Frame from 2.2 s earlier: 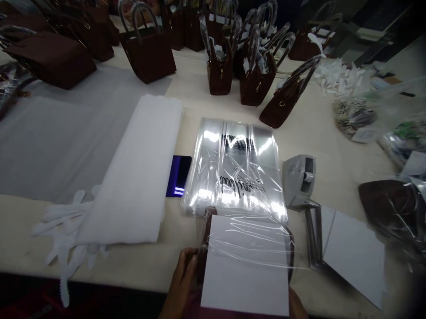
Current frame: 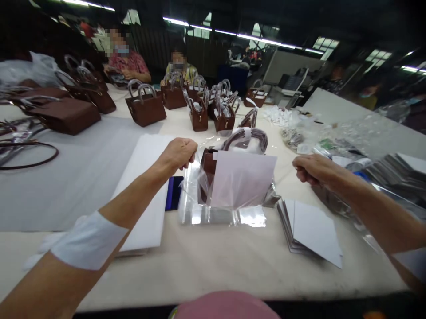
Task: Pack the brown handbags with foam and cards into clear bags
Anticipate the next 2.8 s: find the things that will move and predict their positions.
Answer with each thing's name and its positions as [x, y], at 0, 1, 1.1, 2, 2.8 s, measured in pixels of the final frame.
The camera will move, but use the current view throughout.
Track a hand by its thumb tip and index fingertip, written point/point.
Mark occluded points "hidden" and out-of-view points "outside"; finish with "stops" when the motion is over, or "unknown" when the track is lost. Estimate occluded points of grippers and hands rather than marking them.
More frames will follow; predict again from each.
brown handbag: [233, 173] [236, 199] [234, 199] [228, 204] [236, 200]
white card: [242, 180] [241, 208] [240, 206] [240, 211] [242, 215]
clear plastic bag with logo: [236, 173] [240, 196] [237, 196] [231, 202] [236, 199]
left hand: [194, 150]/[193, 157] [196, 172]/[194, 179] [198, 174]/[196, 181] [220, 230]/[225, 213] [227, 215]/[224, 223]
right hand: [294, 165]/[299, 169] [310, 194]/[321, 210] [305, 192]/[307, 191] [238, 178]/[248, 183] [251, 170]/[243, 156]

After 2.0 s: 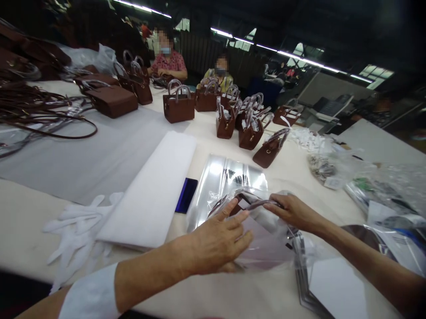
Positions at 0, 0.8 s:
brown handbag: [248, 230] [264, 233]
white card: [261, 244] [271, 254]
clear plastic bag with logo: [253, 230] [264, 233]
left hand: [237, 262]/[246, 244] [251, 250]/[246, 258]
right hand: [264, 204]/[274, 212] [284, 200]/[277, 182]

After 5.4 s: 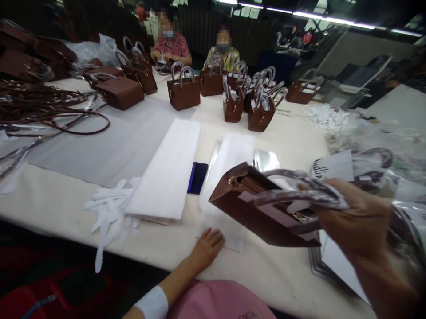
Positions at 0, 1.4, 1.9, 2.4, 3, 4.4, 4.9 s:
brown handbag: [266, 208] [232, 215] [232, 215] [232, 215] [232, 215] [239, 212] [238, 212]
white foam sheet: [232, 168] [232, 168] [232, 168] [236, 157] [217, 150] [241, 183] [240, 183]
left hand: [220, 246]/[226, 241] [205, 247]/[210, 242] [206, 245]/[212, 243] [178, 203]/[183, 205] [228, 158]/[219, 154] [239, 219]/[228, 197] [234, 215]/[228, 198]
right hand: [311, 195]/[315, 198] [316, 192]/[314, 195] [264, 173]/[262, 175] [249, 142]/[247, 140] [230, 163]/[227, 167] [255, 187]/[245, 190] [249, 194]/[241, 190]

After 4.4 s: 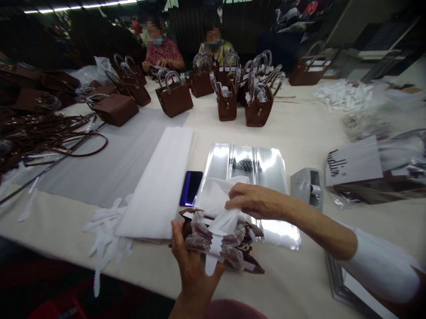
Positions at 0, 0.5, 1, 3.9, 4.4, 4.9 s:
brown handbag: [218, 241] [215, 243] [212, 245] [234, 259] [234, 251] [237, 254]
white foam sheet: [223, 202] [220, 203] [214, 204] [258, 201] [252, 191] [248, 203]
left hand: [221, 249]/[200, 226] [211, 246]/[201, 227] [211, 242]/[190, 222] [221, 293]/[224, 295] [224, 286]/[227, 292] [288, 198]/[274, 176]
right hand: [238, 208]/[227, 211] [231, 218]/[221, 213] [234, 262]/[234, 208] [252, 216]/[255, 214] outside/[249, 306] [256, 313]/[250, 304]

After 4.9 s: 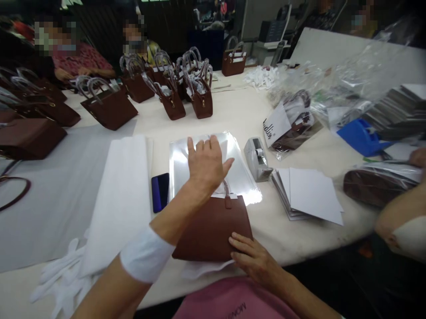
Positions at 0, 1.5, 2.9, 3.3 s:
white foam sheet: [210, 182] [209, 223] [209, 229] [208, 229]
piece of clear tape: hidden hidden [264, 163] [271, 172]
left hand: [227, 161]/[213, 149] [235, 262]/[245, 255] [228, 266]/[241, 259] [231, 266]/[240, 262]
right hand: [238, 260]/[232, 257] [252, 250]/[250, 251] [268, 155]/[267, 158] [272, 174]/[272, 178]

